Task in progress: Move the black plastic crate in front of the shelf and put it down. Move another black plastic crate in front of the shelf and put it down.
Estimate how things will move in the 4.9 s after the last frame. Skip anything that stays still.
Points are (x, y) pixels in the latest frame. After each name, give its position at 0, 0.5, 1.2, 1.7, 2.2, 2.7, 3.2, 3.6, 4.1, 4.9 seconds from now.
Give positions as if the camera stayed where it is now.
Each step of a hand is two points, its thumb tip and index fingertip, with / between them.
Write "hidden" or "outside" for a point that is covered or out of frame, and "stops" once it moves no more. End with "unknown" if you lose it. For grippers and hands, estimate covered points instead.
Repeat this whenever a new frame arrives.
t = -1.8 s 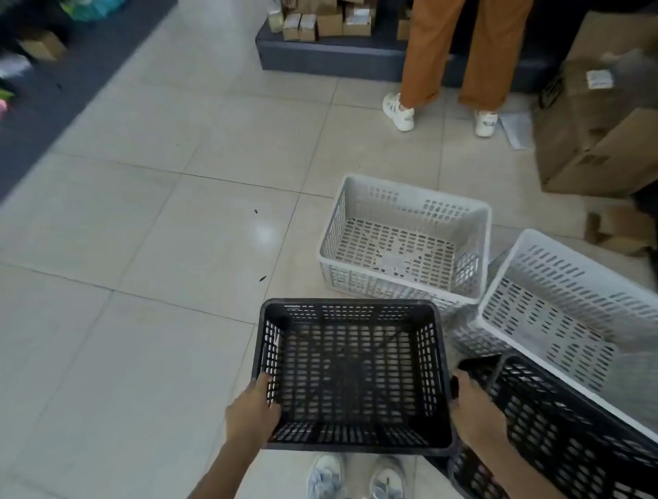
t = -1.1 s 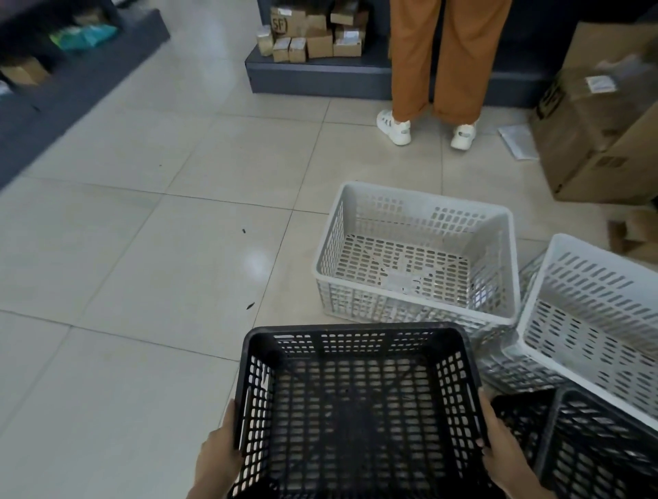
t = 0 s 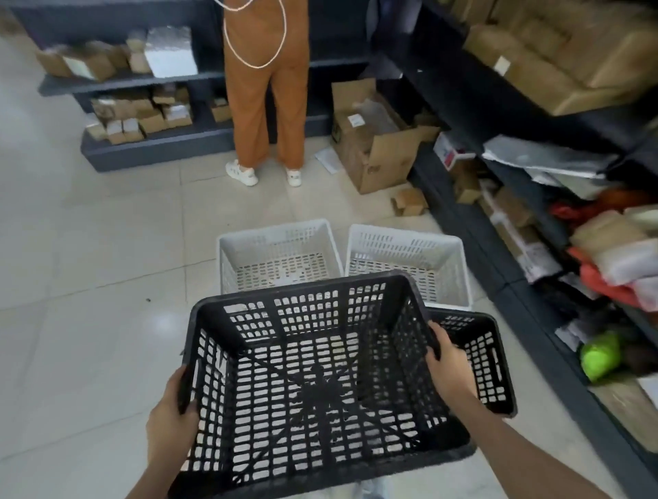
black plastic crate: (319, 386) (437, 467) outside outside outside outside outside stops
left hand: (193, 402)/(186, 367) (365, 423)/(380, 379) outside outside (620, 464)/(631, 448) (595, 454)/(593, 441) outside outside (543, 401)/(542, 377) (412, 329)/(409, 312)
right hand: (428, 349)/(431, 322) outside outside outside outside outside outside outside outside/(651, 441) (538, 374)/(533, 356)

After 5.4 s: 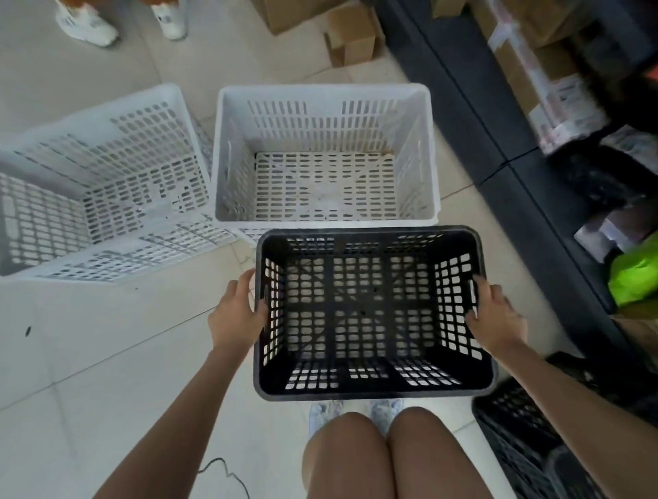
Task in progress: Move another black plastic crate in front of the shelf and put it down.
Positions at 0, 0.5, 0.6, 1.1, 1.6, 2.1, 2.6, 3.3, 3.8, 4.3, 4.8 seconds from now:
black plastic crate: (370, 312) (368, 316) (371, 319) (397, 335) (586, 407) outside outside outside outside outside outside
left hand: (262, 300)/(251, 271) (268, 303)/(263, 266) (266, 303)/(259, 265) (220, 271)/(218, 202) (234, 143)/outside outside unknown
right hand: (471, 316)/(478, 280) (482, 326)/(491, 287) (490, 328)/(499, 288) (639, 389)/outside unknown

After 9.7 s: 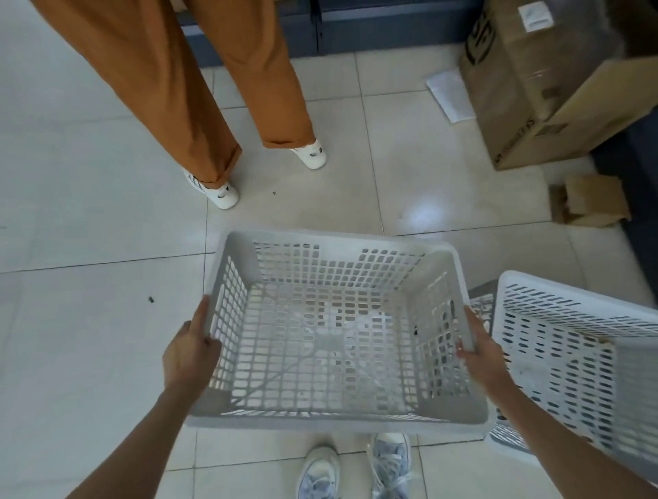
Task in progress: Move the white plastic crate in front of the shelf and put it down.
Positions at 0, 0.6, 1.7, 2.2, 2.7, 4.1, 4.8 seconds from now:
white plastic crate: (337, 334) (379, 427) hidden hidden hidden hidden hidden
left hand: (208, 344)/(203, 298) (90, 448)/(103, 341) unknown
right hand: (462, 349)/(465, 308) outside unknown

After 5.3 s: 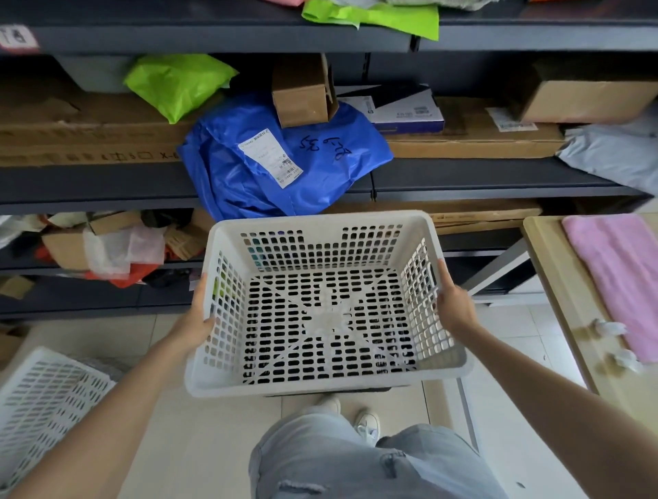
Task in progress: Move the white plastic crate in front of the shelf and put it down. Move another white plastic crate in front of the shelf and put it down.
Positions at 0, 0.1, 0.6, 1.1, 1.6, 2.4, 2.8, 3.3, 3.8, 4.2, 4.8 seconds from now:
white plastic crate: (327, 307) (328, 307) (324, 307) (322, 305) (325, 308) (254, 308) stops
left hand: (215, 315)/(208, 270) (217, 318)/(209, 272) (212, 319)/(206, 273) (206, 312)/(198, 275) (216, 322)/(201, 284) (204, 279)/(171, 245) (108, 367)/(65, 339) outside outside outside outside
right hand: (444, 300)/(443, 257) (447, 298)/(445, 254) (447, 299)/(445, 257) (445, 292)/(441, 259) (444, 300)/(442, 262) (349, 227)/(337, 212) (218, 288)/(205, 272) outside outside outside (37, 383)/(36, 373)

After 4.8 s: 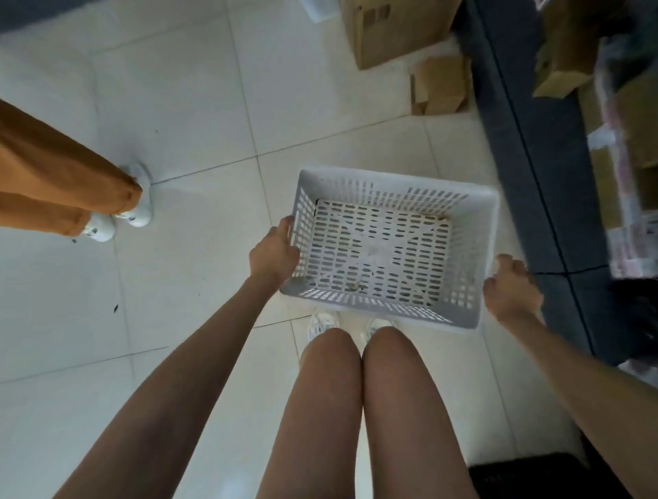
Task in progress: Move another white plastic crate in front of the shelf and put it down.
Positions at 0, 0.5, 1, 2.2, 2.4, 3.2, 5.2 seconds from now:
left hand: (296, 243)/(291, 216) (292, 234)/(280, 210) (269, 219)/(257, 187) unknown
right hand: (494, 282)/(504, 266) (478, 261)/(500, 239) (502, 267)/(531, 236) unknown

